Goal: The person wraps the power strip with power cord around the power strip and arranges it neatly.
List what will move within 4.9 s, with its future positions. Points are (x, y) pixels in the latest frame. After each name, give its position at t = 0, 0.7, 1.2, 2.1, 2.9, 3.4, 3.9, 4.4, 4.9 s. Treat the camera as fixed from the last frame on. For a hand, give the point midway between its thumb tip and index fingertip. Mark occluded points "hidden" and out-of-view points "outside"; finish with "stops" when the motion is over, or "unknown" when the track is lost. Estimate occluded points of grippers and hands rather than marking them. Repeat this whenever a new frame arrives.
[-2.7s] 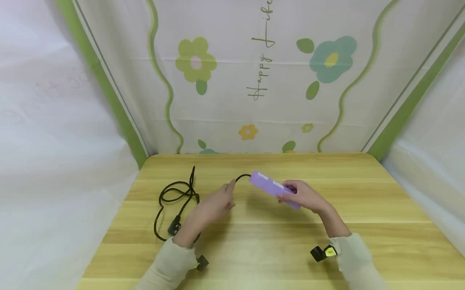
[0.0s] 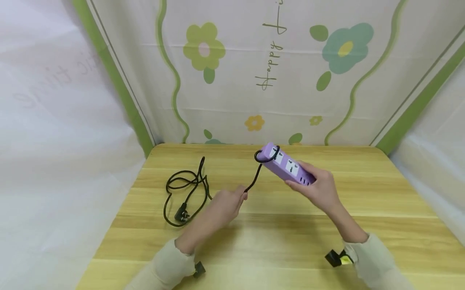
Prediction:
purple power strip with black cord: (286, 165) (270, 180) (259, 205) (272, 189) (273, 167) (272, 177) (263, 201) (259, 217) (267, 211)
right hand: (290, 177) (279, 186) (270, 210) (281, 194) (280, 173) (280, 183) (273, 206) (270, 220) (276, 215)

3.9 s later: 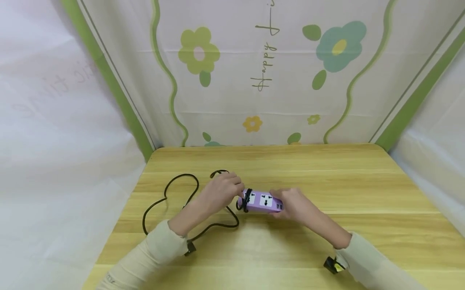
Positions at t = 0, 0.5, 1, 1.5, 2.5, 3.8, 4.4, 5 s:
purple power strip with black cord: (261, 201) (258, 217) (265, 212) (284, 171) (267, 175) (261, 221) (266, 214) (273, 180)
left hand: (243, 195) (247, 204) (250, 199) (245, 199) (245, 200) (253, 204) (251, 203) (249, 208)
right hand: (271, 206) (268, 220) (273, 215) (289, 180) (275, 181) (269, 224) (275, 216) (281, 187)

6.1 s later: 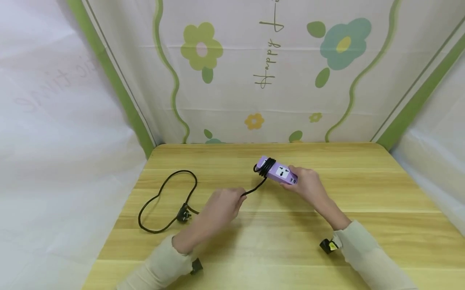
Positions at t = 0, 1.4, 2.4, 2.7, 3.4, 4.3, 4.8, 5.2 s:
purple power strip with black cord: (277, 170) (273, 197) (288, 158) (283, 161) (271, 171) (253, 211) (258, 214) (273, 187)
left hand: (244, 200) (249, 196) (250, 206) (251, 204) (248, 188) (248, 174) (251, 186) (251, 198)
right hand: (286, 178) (282, 201) (294, 164) (290, 168) (279, 177) (264, 216) (267, 216) (281, 191)

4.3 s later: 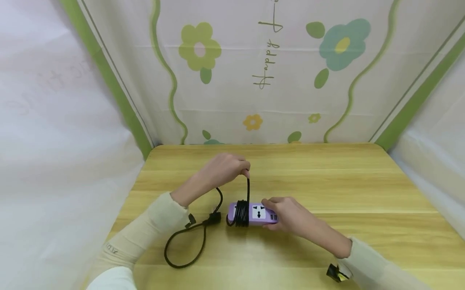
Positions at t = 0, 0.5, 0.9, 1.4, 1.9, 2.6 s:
purple power strip with black cord: (253, 213) (258, 216) (272, 188) (283, 162) (277, 162) (273, 169)
left hand: (247, 176) (250, 187) (250, 200) (257, 207) (255, 208) (247, 203)
right hand: (263, 218) (267, 218) (281, 193) (290, 166) (284, 169) (282, 175)

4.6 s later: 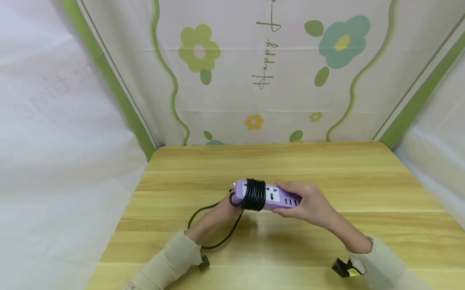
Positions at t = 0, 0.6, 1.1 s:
purple power strip with black cord: (266, 197) (280, 156) hidden
right hand: (275, 200) (288, 162) unknown

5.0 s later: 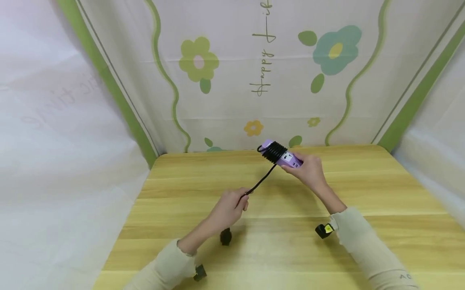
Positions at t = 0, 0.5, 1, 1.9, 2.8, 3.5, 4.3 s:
purple power strip with black cord: (281, 155) (281, 155) (269, 177) (250, 217) (261, 195) (266, 164) (259, 172)
left hand: (251, 197) (249, 196) (245, 185) (255, 173) (251, 192) (257, 200) (255, 207)
right hand: (287, 160) (287, 161) (278, 183) (259, 221) (269, 198) (273, 170) (267, 178)

